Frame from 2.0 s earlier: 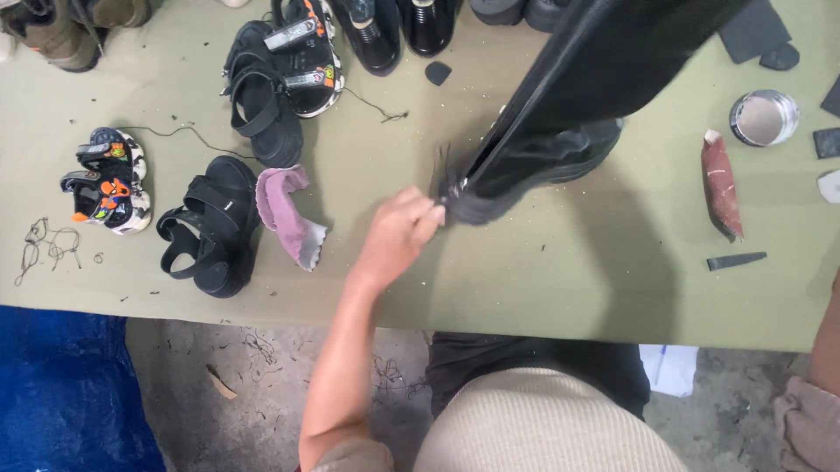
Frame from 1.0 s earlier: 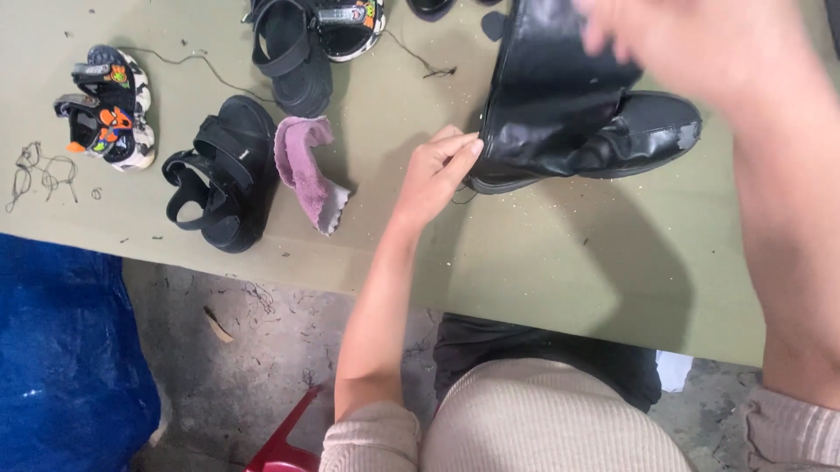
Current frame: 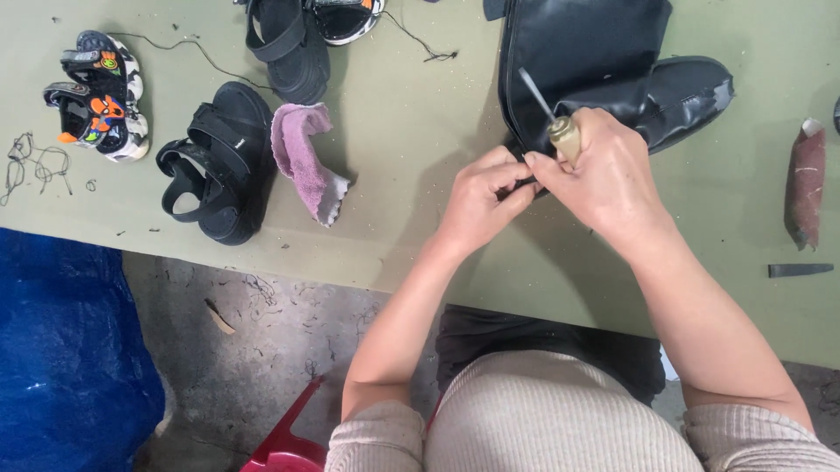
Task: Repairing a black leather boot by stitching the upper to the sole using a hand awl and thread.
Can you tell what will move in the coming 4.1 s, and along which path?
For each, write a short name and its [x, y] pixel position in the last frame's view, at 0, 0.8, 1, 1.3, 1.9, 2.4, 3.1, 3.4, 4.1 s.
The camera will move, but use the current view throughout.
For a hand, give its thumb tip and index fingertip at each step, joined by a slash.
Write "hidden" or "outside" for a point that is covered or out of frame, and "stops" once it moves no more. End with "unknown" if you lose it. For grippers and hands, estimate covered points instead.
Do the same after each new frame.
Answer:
black leather boot: [597, 79] [601, 87] [605, 86] [603, 82] [601, 94] [603, 107] [619, 96] [626, 108] [656, 127]
wooden-handled awl: [562, 131] [584, 152] [571, 156] [582, 145] [634, 167] [770, 183] [621, 153] [687, 145] [833, 128]
left hand: [533, 184]/[536, 181] [531, 172]/[538, 168] [527, 150]/[539, 140] [536, 165]/[542, 160] [530, 156]/[530, 161] [545, 167]/[539, 183] [634, 197]/[611, 204] [613, 129]/[606, 144] [554, 130]/[564, 119]
right hand: [537, 156]/[572, 160] [551, 167]/[570, 144] [538, 159]/[565, 137] [550, 145]/[579, 145] [610, 172]/[608, 169] [691, 176]/[726, 184] [671, 144]/[668, 144] unknown

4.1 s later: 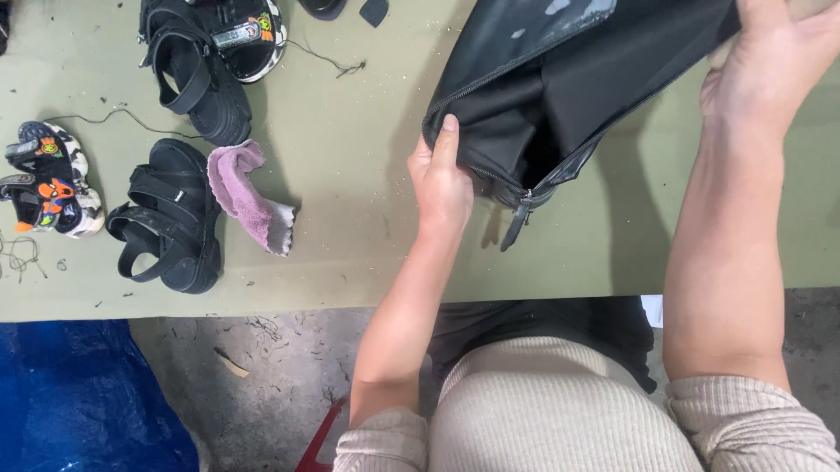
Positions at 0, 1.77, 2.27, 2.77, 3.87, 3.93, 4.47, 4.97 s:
black leather boot: [551, 92] [460, 81] hidden hidden [473, 69] [471, 71] [476, 69] [489, 49]
wooden-handled awl: [722, 52] hidden hidden hidden [623, 73] [622, 74] [614, 91] [614, 91]
length of black thread: [491, 232] [491, 232] [281, 218] [312, 240] stops
left hand: [451, 118]/[461, 105] [354, 103]/[361, 110] [253, 256]/[258, 243] [394, 175]/[381, 152] [413, 159]/[397, 147] [412, 158]/[396, 148] [395, 156]/[391, 140] [372, 138]/[384, 144]

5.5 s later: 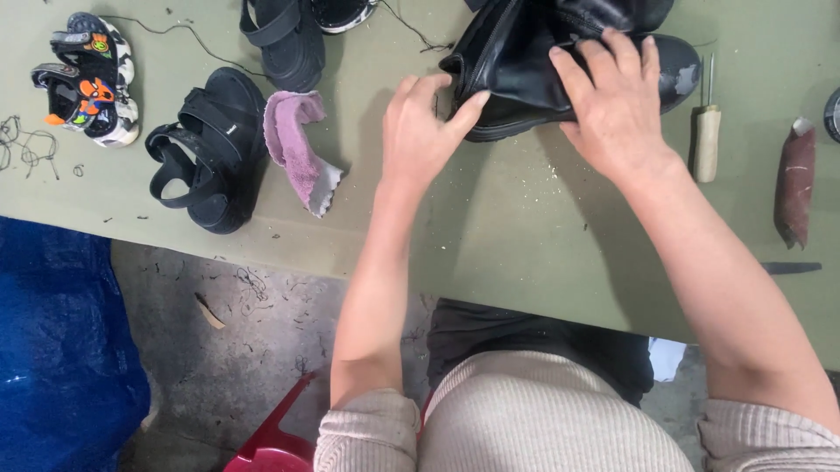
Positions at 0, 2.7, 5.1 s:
black leather boot: [545, 66] [556, 82] [514, 76]
left hand: [481, 98]/[450, 83] outside [452, 133]/[459, 131]
right hand: [574, 122]/[558, 51] [612, 130]/[581, 105] outside/[601, 2]

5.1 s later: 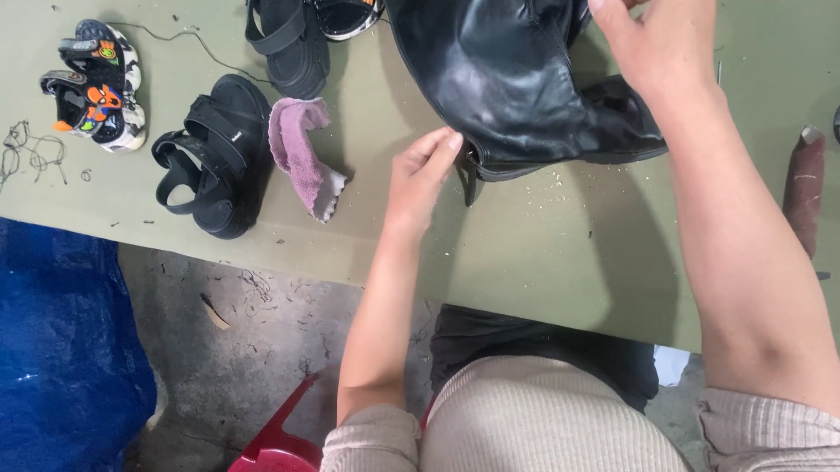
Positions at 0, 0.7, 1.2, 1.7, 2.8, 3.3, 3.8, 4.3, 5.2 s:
black leather boot: [518, 85] [545, 121] [545, 121] [545, 121] [547, 99] [597, 82] [612, 69] [601, 64] [593, 75]
wooden-handled awl: [715, 148] [715, 148] [715, 148] [715, 148] [738, 135] [616, 222] [587, 207] [582, 204] [586, 221]
length of black thread: hidden [451, 231] [557, 283] [625, 218] [654, 199] stops
left hand: [455, 142]/[463, 140] [505, 266]/[507, 262] [498, 283]/[510, 282] [473, 228]/[484, 228] [496, 156]/[486, 136] [553, 132]/[548, 125] [542, 109]/[525, 94] [532, 134]/[530, 128] [538, 160]/[542, 164]
right hand: outside/[607, 12] [514, 269]/[492, 234] [609, 262]/[600, 270] [734, 199]/[723, 209] [737, 171]/[755, 128] [613, 245]/[604, 231] [580, 223]/[577, 187] [578, 220]/[567, 185] [585, 241]/[571, 210]

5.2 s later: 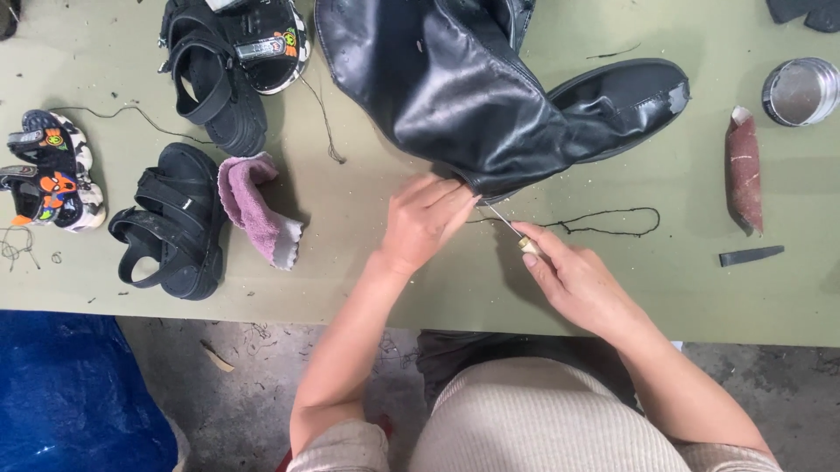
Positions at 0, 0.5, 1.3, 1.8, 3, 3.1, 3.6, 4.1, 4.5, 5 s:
black leather boot: [499, 111] [502, 116] [528, 96] [533, 68] [541, 90] [541, 92] [536, 94] [533, 99] [531, 103] [529, 106]
wooden-handled awl: [526, 244] [530, 266] [598, 259] [576, 222] [533, 229] [532, 230] [534, 234] [528, 238] [520, 215] [519, 216]
left hand: [471, 191]/[475, 195] [472, 194]/[468, 207] [505, 157]/[505, 155] [494, 113]/[495, 120] [492, 139]/[498, 161] [492, 142]/[502, 159] [509, 161]/[513, 157] [507, 168]/[507, 166] [506, 171]/[508, 172] [507, 174]/[508, 176]
right hand: [532, 261]/[516, 230] [531, 277]/[524, 252] [606, 260]/[585, 242] [586, 222]/[562, 183] [548, 228]/[526, 196] [546, 229]/[524, 197] [545, 228]/[527, 199] [535, 222]/[521, 195] stops

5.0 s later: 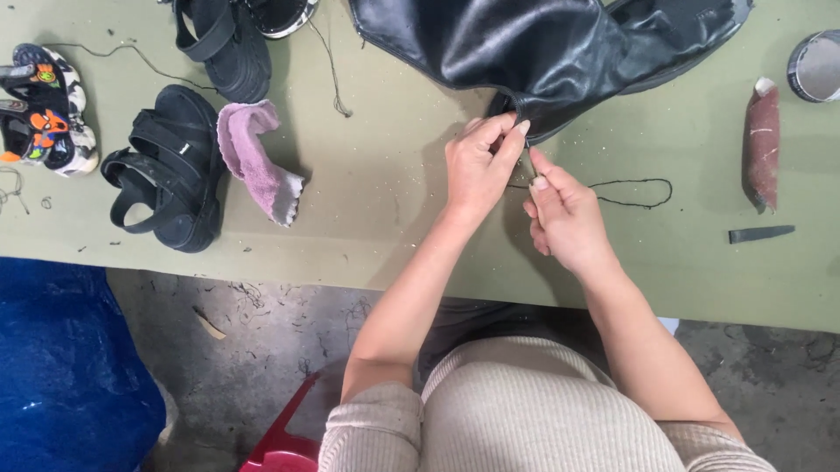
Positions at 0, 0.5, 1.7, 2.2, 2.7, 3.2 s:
wooden-handled awl: [532, 170] [534, 171] [528, 151] [525, 146] [530, 148] [533, 148]
left hand: [522, 127]/[523, 130] [520, 128]/[523, 132] [508, 115]/[508, 120] [507, 121]/[512, 118] [457, 168]/[459, 151] [456, 168]/[445, 153]

